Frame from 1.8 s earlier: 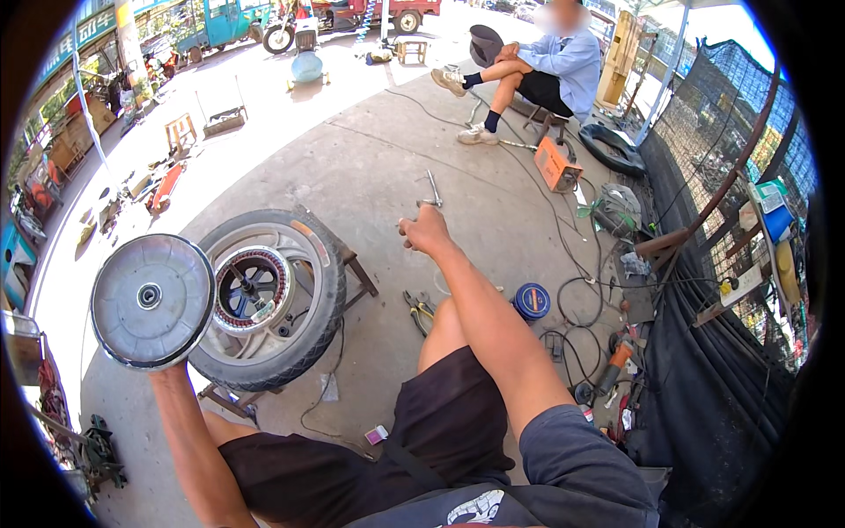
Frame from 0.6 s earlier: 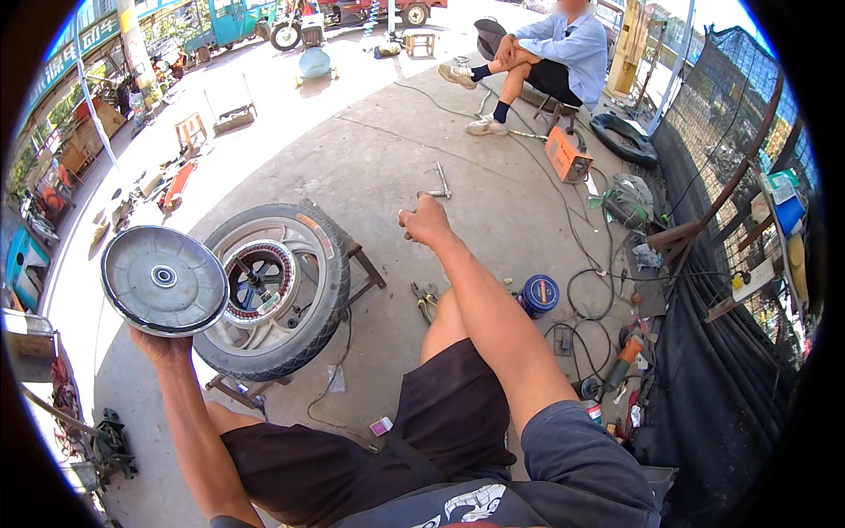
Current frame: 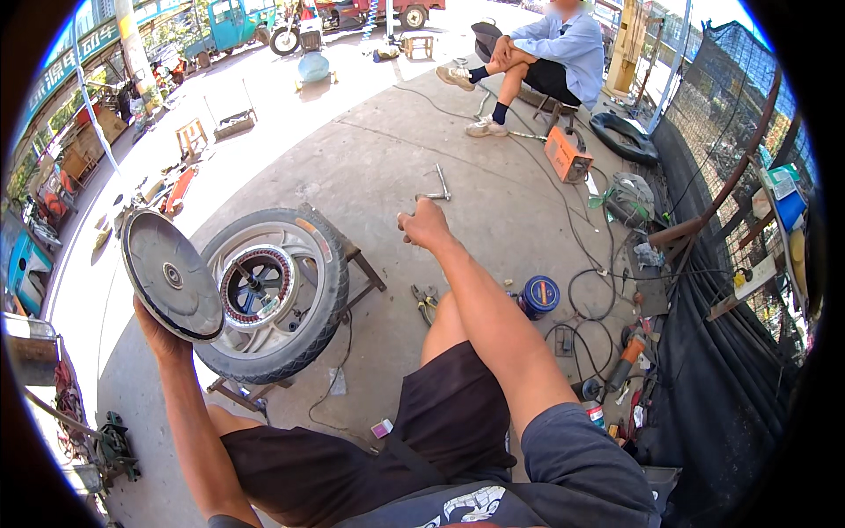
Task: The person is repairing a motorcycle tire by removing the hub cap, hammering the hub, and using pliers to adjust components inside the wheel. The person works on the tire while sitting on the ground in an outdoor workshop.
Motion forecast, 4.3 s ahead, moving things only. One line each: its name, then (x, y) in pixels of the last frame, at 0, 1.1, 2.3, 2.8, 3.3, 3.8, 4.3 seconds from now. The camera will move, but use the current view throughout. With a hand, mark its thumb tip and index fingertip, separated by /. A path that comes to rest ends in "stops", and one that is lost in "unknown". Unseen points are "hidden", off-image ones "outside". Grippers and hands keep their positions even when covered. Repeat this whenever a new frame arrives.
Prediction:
round metal hub motor cover: (173, 276) (207, 249) (227, 246) (221, 244) (227, 248) (247, 260) (251, 262)
left hand: (133, 289)/(151, 262) (208, 246)/(166, 221) (243, 263)/(193, 212) (216, 232)/(181, 216) (225, 235)/(189, 218) (257, 261)/(214, 222) (259, 260)/(217, 223)

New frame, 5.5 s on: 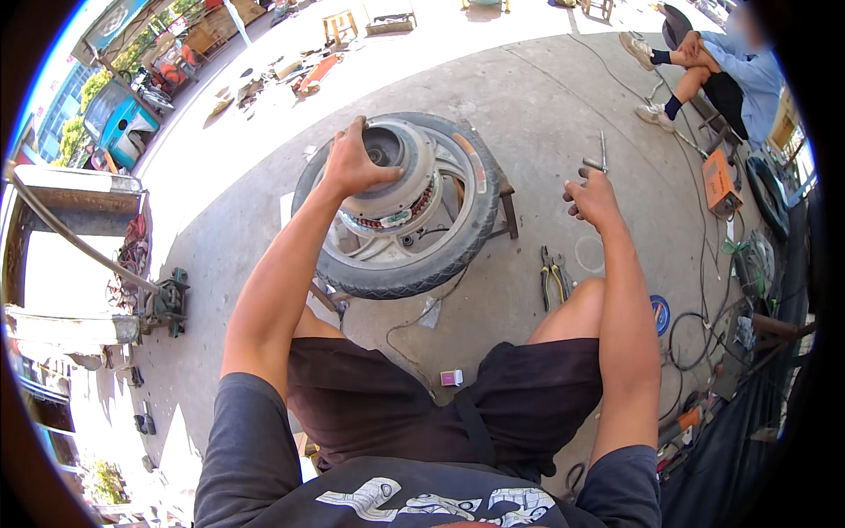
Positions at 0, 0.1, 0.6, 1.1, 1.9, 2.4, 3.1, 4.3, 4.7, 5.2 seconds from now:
round metal hub motor cover: (385, 166) (386, 168) (391, 178) (392, 183) stops
metal-handled hammer: hidden hidden hidden hidden hidden hidden hidden (561, 422) (565, 418) (558, 454)
right hand: (570, 185)/(582, 173) (569, 185)/(581, 173) (568, 186)/(580, 175) (569, 187)/(581, 176) (569, 188)/(581, 176) (570, 187)/(582, 177) (575, 189)/(587, 177) (602, 364)/(604, 370) (539, 433)/(553, 432) (555, 421)/(555, 428)

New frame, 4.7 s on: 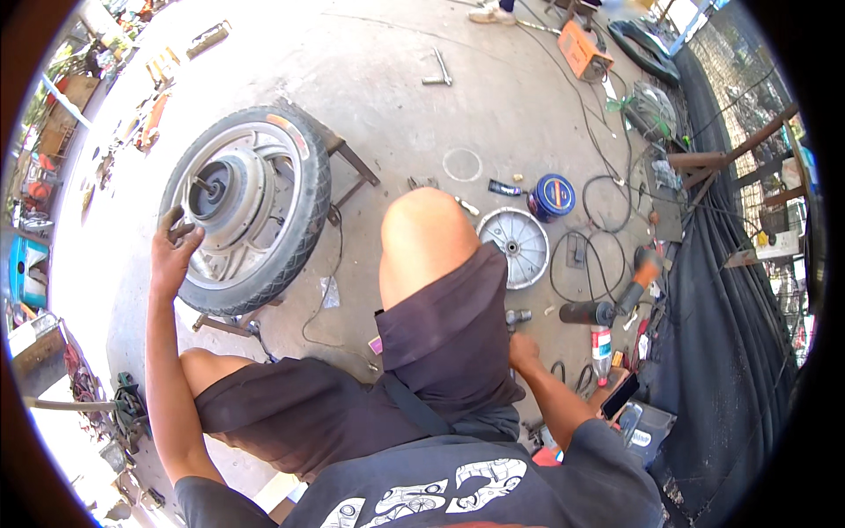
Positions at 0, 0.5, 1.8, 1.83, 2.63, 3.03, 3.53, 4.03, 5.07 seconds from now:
metal-handled hammer: (516, 329) (526, 366) (373, 113) (328, 100) (219, 173) (233, 181) stops
left hand: (198, 230)/(179, 207) (211, 232)/(187, 202) (213, 209)/(180, 188) (213, 207)/(179, 187) (227, 211)/(186, 189) stops
right hand: (500, 353)/(514, 345) (507, 336)/(511, 342) (384, 87)/(396, 103) (350, 73)/(361, 89) (201, 156)/(213, 170) (216, 168)/(227, 182) stops

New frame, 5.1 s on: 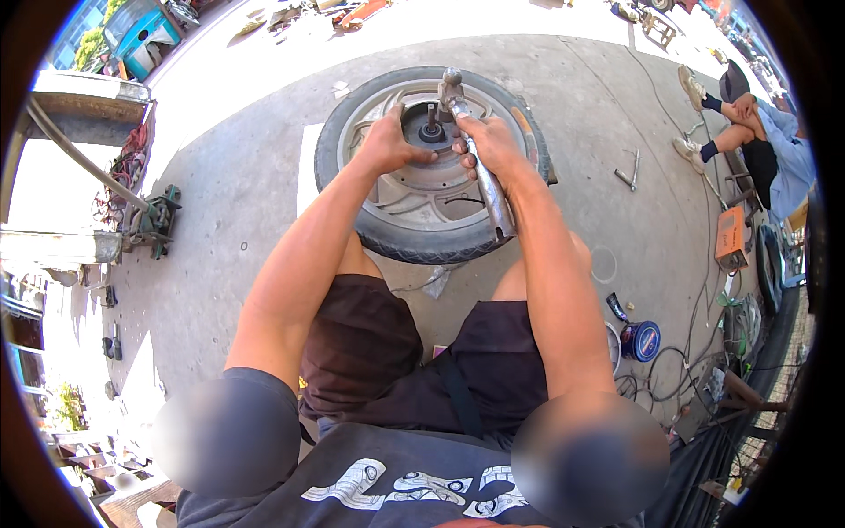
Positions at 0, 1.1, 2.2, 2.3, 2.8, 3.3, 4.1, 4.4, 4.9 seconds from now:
metal-handled hammer: (474, 145) (469, 153) (610, 148) (644, 193) (548, 436) (518, 452) hidden hidden hidden
right hand: (460, 118)/(457, 139) (454, 126)/(454, 148) (621, 119)/(590, 130) (659, 170)/(629, 176) (536, 423)/(541, 435) (508, 451)/(518, 456) (583, 300)/(584, 297) (574, 295)/(579, 295) (568, 288)/(577, 290)

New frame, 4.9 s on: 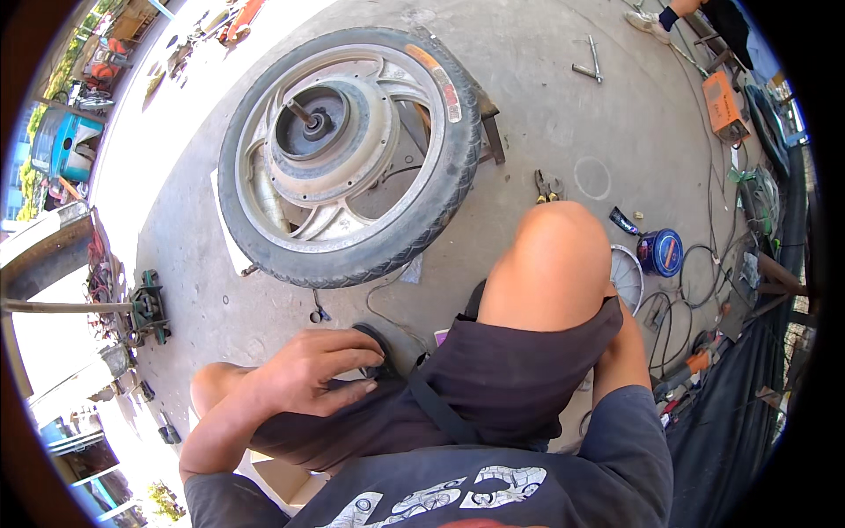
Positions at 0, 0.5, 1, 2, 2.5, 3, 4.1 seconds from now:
left hand: (368, 387)/(377, 361) (381, 269)/(381, 248) (353, 200)/(340, 189) (347, 214)/(339, 207) (352, 194)/(347, 189) (382, 141)/(383, 138) (381, 163)/(381, 156)

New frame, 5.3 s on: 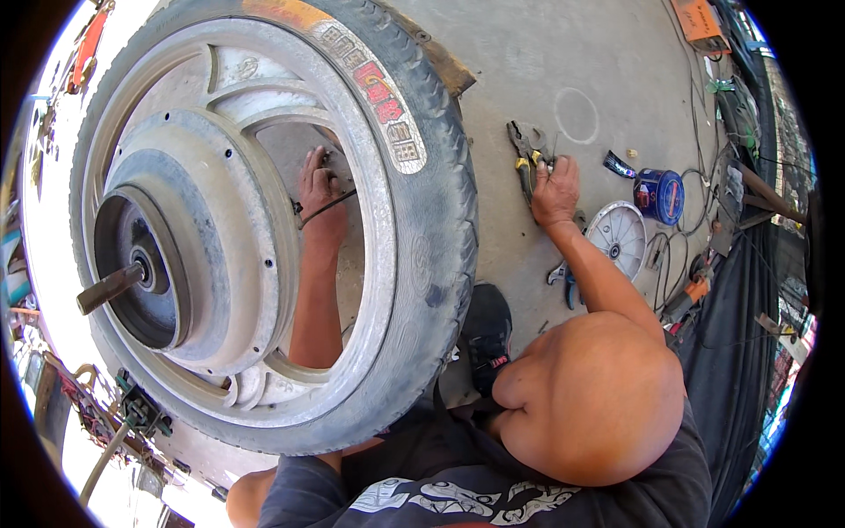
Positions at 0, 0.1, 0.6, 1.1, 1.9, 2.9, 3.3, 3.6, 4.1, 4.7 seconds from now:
left hand: (331, 180)/(332, 175) (332, 189)/(333, 182) (328, 212)/(321, 193) (323, 193)/(320, 183) (309, 206)/(313, 208) (304, 221)/(313, 225) (325, 208)/(312, 205) (317, 213)/(306, 211) (311, 213)/(303, 216) (289, 244)/(302, 249)

